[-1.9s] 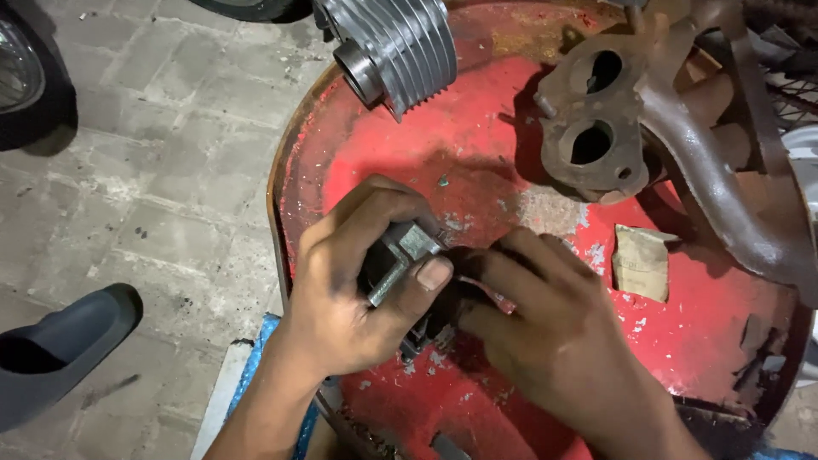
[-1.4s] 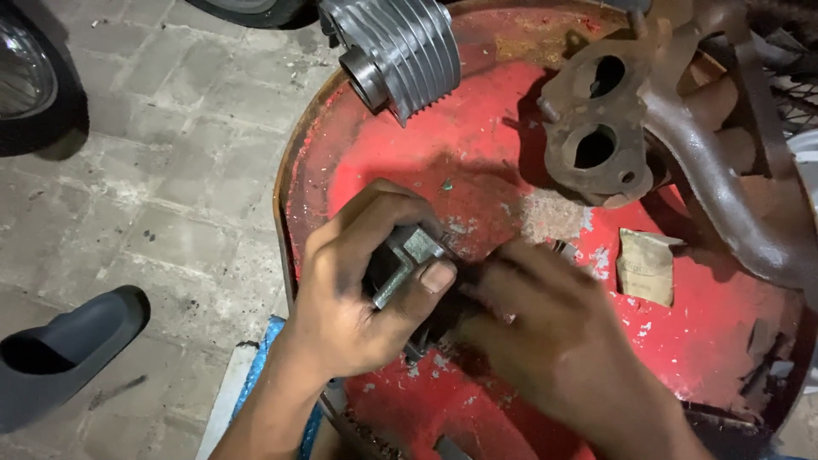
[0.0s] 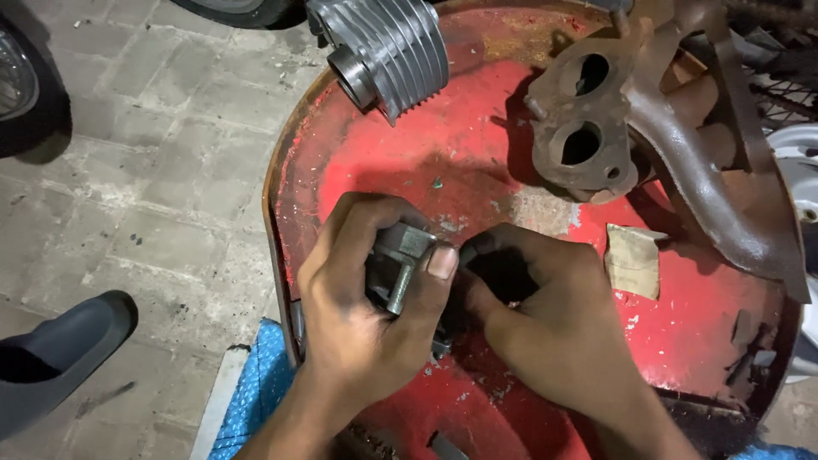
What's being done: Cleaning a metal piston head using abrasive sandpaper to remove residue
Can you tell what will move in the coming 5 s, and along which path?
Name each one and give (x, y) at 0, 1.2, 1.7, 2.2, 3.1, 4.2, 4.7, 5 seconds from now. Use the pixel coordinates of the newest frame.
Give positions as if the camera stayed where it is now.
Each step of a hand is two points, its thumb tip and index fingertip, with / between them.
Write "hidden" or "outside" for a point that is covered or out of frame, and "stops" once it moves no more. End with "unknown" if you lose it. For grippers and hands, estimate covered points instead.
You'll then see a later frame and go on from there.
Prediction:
grey cast metal engine part: (404, 268) (411, 265) (410, 260) (415, 264) (418, 263) stops
left hand: (442, 250)/(416, 231) (447, 252)/(427, 229) (445, 248)/(427, 238) (452, 248)/(433, 241) (455, 253)/(439, 236) (459, 251)/(444, 236) stops
right hand: (475, 282)/(460, 277) (446, 259)/(442, 263) (472, 287)/(454, 278) (460, 276)/(458, 290) (475, 284)/(458, 283) (481, 287)/(453, 284) (457, 256)/(471, 287) (459, 261)/(464, 283)

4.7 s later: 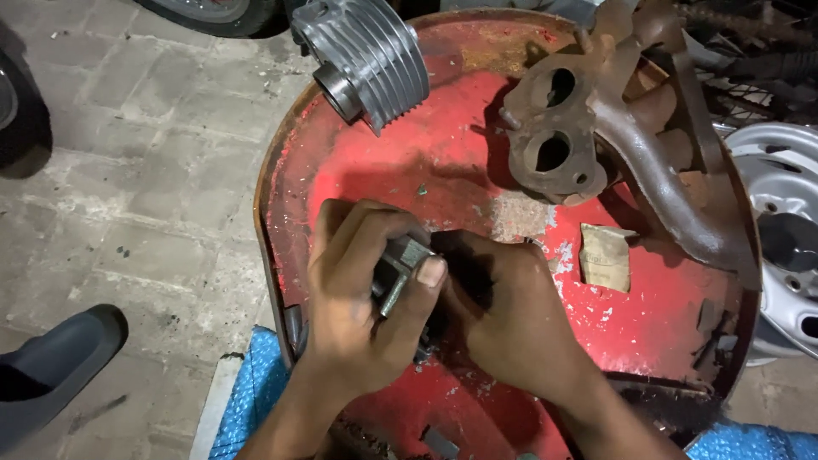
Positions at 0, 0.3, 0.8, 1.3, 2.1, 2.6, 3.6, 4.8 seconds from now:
left hand: (434, 263)/(424, 243) (435, 260)/(425, 248) (432, 261)/(421, 245) (432, 262)/(423, 253) (430, 267)/(420, 248) (433, 268)/(420, 244) (419, 268)/(418, 249) (428, 279)/(415, 251)
right hand: (436, 262)/(450, 291) (437, 268)/(443, 287) (454, 283)/(430, 280) (441, 278)/(453, 300) (437, 278)/(434, 289) (439, 279)/(433, 294) (437, 281)/(449, 305) (454, 360)/(454, 358)

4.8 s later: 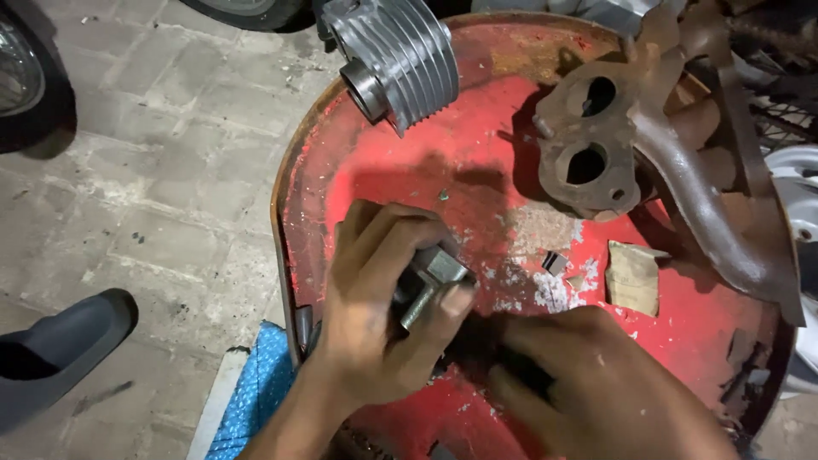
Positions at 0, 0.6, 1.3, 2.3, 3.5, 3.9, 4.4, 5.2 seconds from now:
grey cast metal engine part: (431, 289) (444, 295) (447, 290) (423, 290) (421, 300) (419, 297) (427, 296) (443, 285)
left hand: (465, 287)/(448, 256) (439, 279)/(464, 232) (444, 278)/(464, 240) (409, 308)/(415, 200) (386, 321)/(417, 222) (379, 328)/(413, 223) (389, 316)/(422, 226) (410, 311)/(429, 219)
right hand: (475, 371)/(474, 368) (502, 312)/(490, 302) (480, 331)/(470, 332) (438, 311)/(433, 268) (423, 333)/(444, 260) (438, 324)/(449, 257) (427, 324)/(442, 249) (446, 311)/(464, 241)

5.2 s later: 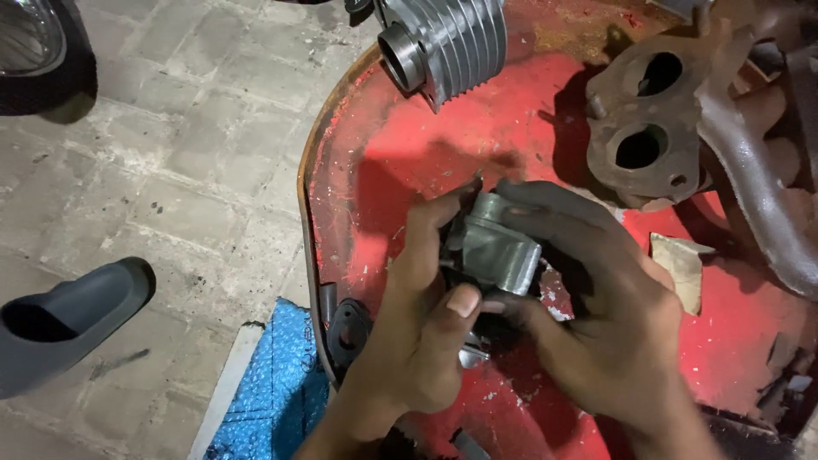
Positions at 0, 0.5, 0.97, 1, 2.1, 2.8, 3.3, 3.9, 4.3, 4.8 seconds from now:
grey cast metal engine part: (493, 264) (501, 264) (499, 261) (498, 260) (546, 256) (524, 259) (520, 261) (525, 266) (519, 268) (507, 264)
left hand: (469, 287)/(477, 194) (479, 297)/(490, 213) (480, 289)/(485, 202) (479, 289)/(484, 202) (532, 273)/(548, 199) (492, 228)/(519, 192) (496, 231)/(511, 212) (502, 227)/(527, 210) (489, 226)/(523, 200) (477, 225)/(502, 215)
right hand: (493, 293)/(515, 219) (481, 291)/(512, 219) (482, 285)/(505, 213) (484, 285)/(502, 212) (519, 280)/(584, 204) (507, 302)/(551, 211) (511, 308)/(542, 209) (480, 303)/(545, 226) (484, 309)/(538, 222) (510, 291)/(535, 227)

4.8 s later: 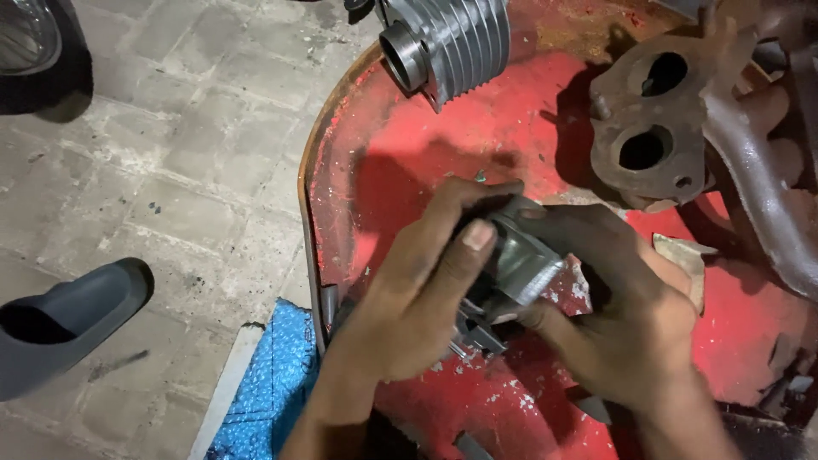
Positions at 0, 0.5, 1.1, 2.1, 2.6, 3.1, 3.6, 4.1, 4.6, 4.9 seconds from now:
grey cast metal engine part: (514, 268) (512, 269) (509, 266) (518, 269) (534, 275) (520, 267) (517, 267) (529, 266) (538, 257) (540, 251)
left hand: (485, 230)/(509, 218) (485, 226)/(518, 200) (485, 227)/(502, 226) (485, 237)/(508, 210) (506, 244)/(521, 229) (492, 234)/(519, 213) (489, 229)/(513, 201) (498, 232)/(525, 204) (504, 243)/(511, 199) (508, 241)/(515, 196)
right hand: (516, 295)/(541, 229) (522, 298)/(547, 229) (491, 313)/(548, 225) (504, 307)/(558, 228) (512, 311)/(565, 226) (517, 305)/(547, 225) (513, 306)/(543, 225) (494, 302)/(551, 224) (516, 283)/(521, 210) (529, 279)/(546, 199)

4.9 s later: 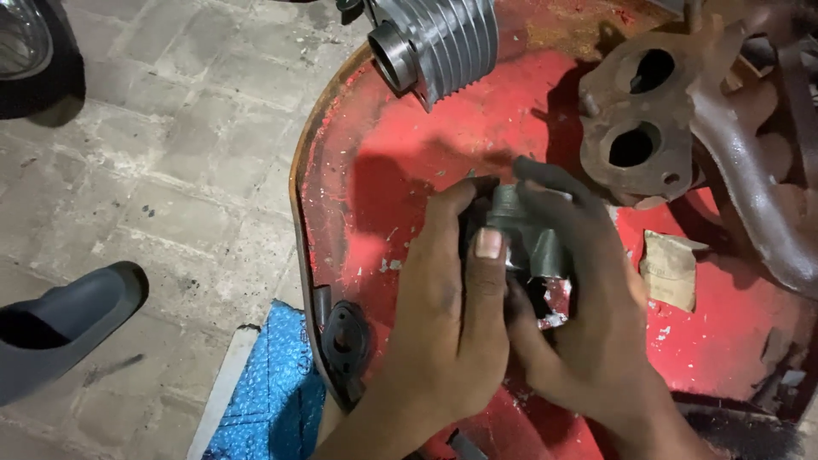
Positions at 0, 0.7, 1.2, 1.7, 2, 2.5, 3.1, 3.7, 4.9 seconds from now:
grey cast metal engine part: (521, 247) (512, 249) (510, 247) (509, 255) (499, 258) (505, 255) (477, 277) (480, 261) (488, 263)
left hand: (488, 236)/(498, 192) (474, 237)/(486, 193) (483, 251)/(488, 189) (486, 265)/(491, 188) (496, 289)/(481, 191) (500, 272)/(487, 186) (461, 302)/(452, 194) (498, 301)/(443, 209) (513, 298)/(452, 213)
right hand: (513, 275)/(528, 195) (495, 287)/(518, 191) (517, 270)/(531, 189) (506, 276)/(536, 192) (493, 297)/(527, 199) (490, 365)/(542, 182) (460, 388)/(507, 187) (471, 327)/(509, 178) (468, 334)/(515, 184)

